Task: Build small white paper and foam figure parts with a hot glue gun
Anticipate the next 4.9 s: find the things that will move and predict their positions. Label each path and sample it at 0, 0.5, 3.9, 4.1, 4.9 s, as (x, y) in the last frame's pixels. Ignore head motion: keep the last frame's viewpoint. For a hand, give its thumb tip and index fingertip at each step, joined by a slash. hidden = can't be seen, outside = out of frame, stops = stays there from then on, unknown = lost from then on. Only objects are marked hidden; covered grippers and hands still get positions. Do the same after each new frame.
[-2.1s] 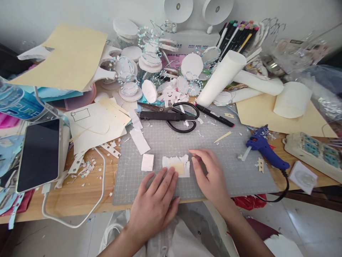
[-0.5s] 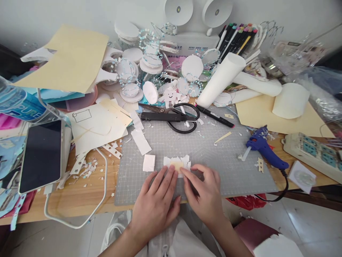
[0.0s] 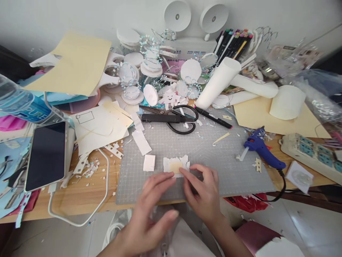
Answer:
blue hot glue gun: (259, 146) (259, 146) (261, 141) (286, 139) (266, 166)
left hand: (167, 200)/(178, 176) (139, 216)/(160, 176) unknown
right hand: (189, 178)/(181, 169) (196, 183)/(188, 177) (267, 151)/(269, 145) (274, 152)/(278, 145) (243, 172)/(251, 183)

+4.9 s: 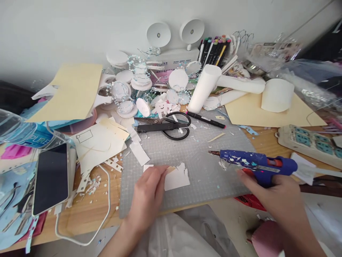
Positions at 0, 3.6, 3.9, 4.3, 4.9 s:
blue hot glue gun: (259, 164) (235, 166) (239, 179) (226, 191) (218, 196)
small yellow rectangular piece: (170, 170) (71, 219) (162, 188) (162, 192) (167, 195)
left hand: (162, 175)/(170, 169) (45, 235)/(78, 207) (153, 196)/(161, 178) (157, 203)/(161, 178) (165, 211)/(165, 182)
right hand: (240, 172)/(249, 183) (217, 178)/(217, 179) (216, 186)/(228, 199) (208, 197)/(216, 208) (208, 201)/(207, 202)

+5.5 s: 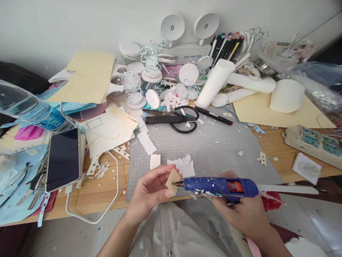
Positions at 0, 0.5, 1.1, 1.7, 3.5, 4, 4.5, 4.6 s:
blue hot glue gun: (227, 188) (228, 184) (229, 189) (230, 191) (257, 179) (271, 147) (268, 146) (268, 146)
small yellow rectangular piece: (173, 181) (172, 181) (172, 180) (172, 183) (169, 180) (169, 175) stops
left hand: (174, 193)/(174, 167) (172, 192)/(172, 167) (171, 191)/(171, 167) (172, 194)/(174, 171) (167, 188)/(170, 166) (165, 180)/(169, 161) (164, 175)/(172, 162) (165, 177)/(171, 163)
right hand: (217, 189)/(216, 189) (219, 189)/(218, 188) (217, 189)/(219, 192) (214, 190)/(219, 196) (230, 178)/(238, 174) (257, 153)/(270, 147) (249, 176)/(256, 175) (215, 178)/(213, 175)

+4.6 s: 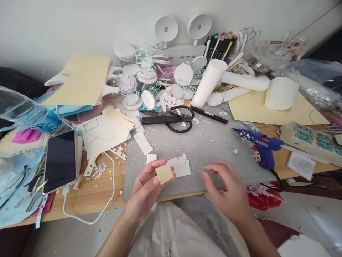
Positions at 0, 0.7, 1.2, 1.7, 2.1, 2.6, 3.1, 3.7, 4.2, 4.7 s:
small yellow rectangular piece: (164, 173) (171, 173) (182, 167) (176, 168) (177, 168) (176, 168) (176, 168) (174, 176) (174, 195) (188, 186)
torn white paper piece: (180, 166) (180, 166) (180, 166) (180, 166) (180, 166) (180, 166) (180, 166) (177, 174) (171, 194) (185, 188)
left hand: (159, 176)/(166, 163) (175, 180)/(163, 162) (163, 186)/(171, 174) (163, 187)/(174, 177) (166, 186)/(174, 173) (169, 187)/(174, 173) (170, 186)/(175, 173) outside/(197, 254) outside (147, 219)/(148, 195)
right hand: (210, 176)/(208, 173) (181, 179)/(174, 172) (189, 170)/(187, 161) (184, 171)/(180, 163) (184, 171)/(180, 162) (190, 168)/(186, 160) (188, 172)/(180, 168) (176, 217)/(157, 193) (181, 210)/(179, 221) (207, 188)/(197, 197)

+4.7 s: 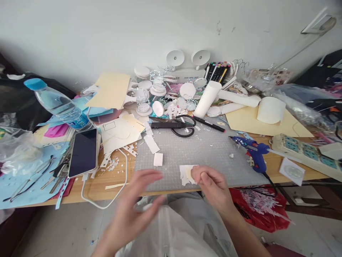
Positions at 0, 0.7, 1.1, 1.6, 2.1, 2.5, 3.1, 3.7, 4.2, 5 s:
small yellow rectangular piece: (190, 173) hidden hidden (141, 158) (151, 166) (187, 160) (233, 153) (196, 174) (236, 151) (179, 161)
torn white paper piece: (188, 174) (182, 176) (170, 167) (145, 160) (156, 168) (177, 173) (232, 153) (193, 176) (236, 152) (179, 162)
small white foam square: (158, 159) (158, 159) (158, 159) (158, 159) (158, 159) (158, 159) (149, 161) (153, 155) stops
left hand: (156, 196)/(159, 176) (182, 175)/(190, 168) (176, 162)/(180, 161) (140, 144)/(142, 144) (149, 152)/(153, 152) (182, 168)/(191, 167) (163, 183)/(166, 166) (179, 196)/(184, 166) unknown
right hand: (205, 173)/(197, 184) (272, 203)/(246, 207) unknown

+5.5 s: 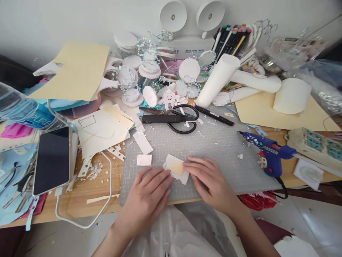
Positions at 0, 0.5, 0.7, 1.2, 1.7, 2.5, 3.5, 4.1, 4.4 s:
blue hot glue gun: (271, 151) (271, 151) (271, 151) (271, 151) (271, 151) (271, 151) (286, 150) (275, 175) (230, 172)
small yellow rectangular piece: (177, 167) (177, 167) (176, 171) (177, 172) (177, 171) (177, 173) (177, 185) (175, 177) (179, 180)
torn white paper piece: (176, 168) (176, 167) (175, 168) (175, 167) (175, 166) (176, 168) (178, 184) (177, 175) (179, 178)
left hand: (167, 190)/(176, 180) (171, 194)/(179, 182) (174, 196)/(179, 179) (175, 185)/(177, 178) (174, 178)/(176, 180) (173, 181)/(177, 183) (177, 213)/(182, 189) (182, 201)/(180, 176) (182, 198)/(177, 176)
right hand: (196, 176)/(181, 169) (195, 177)/(181, 170) (193, 185)/(181, 178) (186, 181)/(182, 182) (184, 179)/(184, 180) (196, 176)/(193, 176) (269, 161)/(284, 155) (243, 176)/(255, 187) (221, 179)/(231, 188)

